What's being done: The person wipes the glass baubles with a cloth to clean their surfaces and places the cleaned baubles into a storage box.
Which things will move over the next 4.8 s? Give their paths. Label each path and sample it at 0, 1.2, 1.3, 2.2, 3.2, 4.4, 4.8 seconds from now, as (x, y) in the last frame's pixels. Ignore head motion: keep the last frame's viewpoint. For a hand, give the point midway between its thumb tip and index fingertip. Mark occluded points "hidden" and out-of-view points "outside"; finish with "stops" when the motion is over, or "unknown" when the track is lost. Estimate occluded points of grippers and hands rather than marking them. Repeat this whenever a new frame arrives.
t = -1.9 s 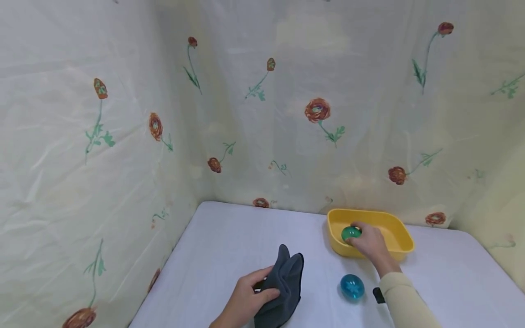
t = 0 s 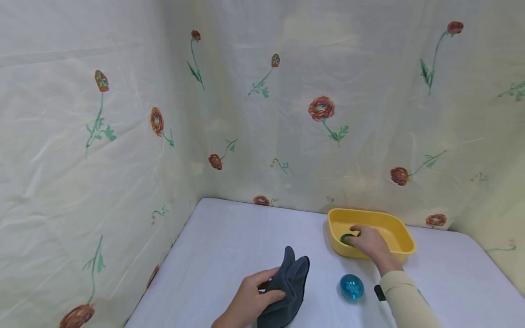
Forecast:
dark gray cloth: (285, 291) (290, 300) (290, 301) (289, 300) stops
left hand: (294, 270) (301, 278) (301, 279) (301, 276) (302, 276) (298, 275) (298, 273)
right hand: (353, 231) (354, 242) (352, 245) (350, 271) (352, 278) (349, 277) (349, 265)

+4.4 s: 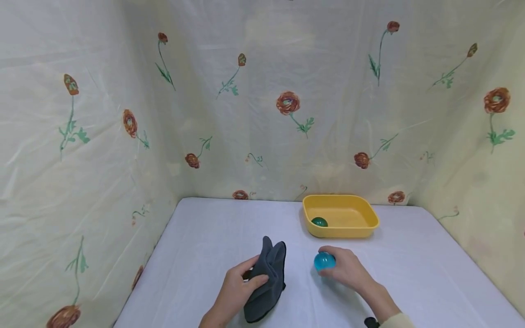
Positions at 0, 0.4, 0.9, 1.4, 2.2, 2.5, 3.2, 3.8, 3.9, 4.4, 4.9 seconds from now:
blue glass bauble: (325, 262) (324, 253) (318, 252) (304, 257) (290, 267) (286, 270) stops
right hand: (323, 255) (323, 244) (318, 243) (306, 248) (295, 258) (292, 260) (288, 268) (288, 269) (289, 269) (289, 266) (291, 263)

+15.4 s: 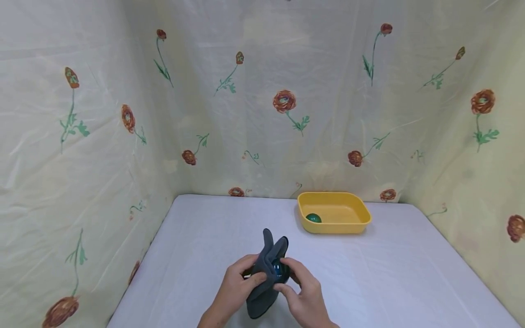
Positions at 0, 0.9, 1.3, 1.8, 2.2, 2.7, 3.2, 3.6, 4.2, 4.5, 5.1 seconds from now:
right hand: (286, 263) (291, 255) (291, 254) (289, 258) (287, 262) (284, 267) (285, 266) (288, 263) (292, 261) (292, 262) (287, 266)

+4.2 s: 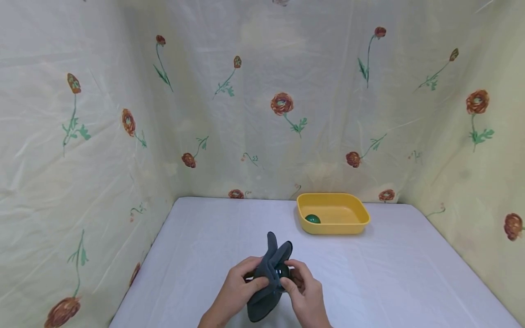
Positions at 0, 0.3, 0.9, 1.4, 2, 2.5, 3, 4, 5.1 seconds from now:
blue glass bauble: (282, 272) (282, 273) (281, 275) (279, 277) (279, 279) (280, 276) (282, 274) (283, 273) (295, 259)
left hand: (281, 260) (281, 260) (280, 258) (279, 259) (279, 260) (280, 260) (281, 260) (280, 259) (270, 252)
right hand: (291, 261) (290, 262) (286, 266) (283, 270) (283, 272) (286, 269) (289, 264) (289, 261) (299, 248)

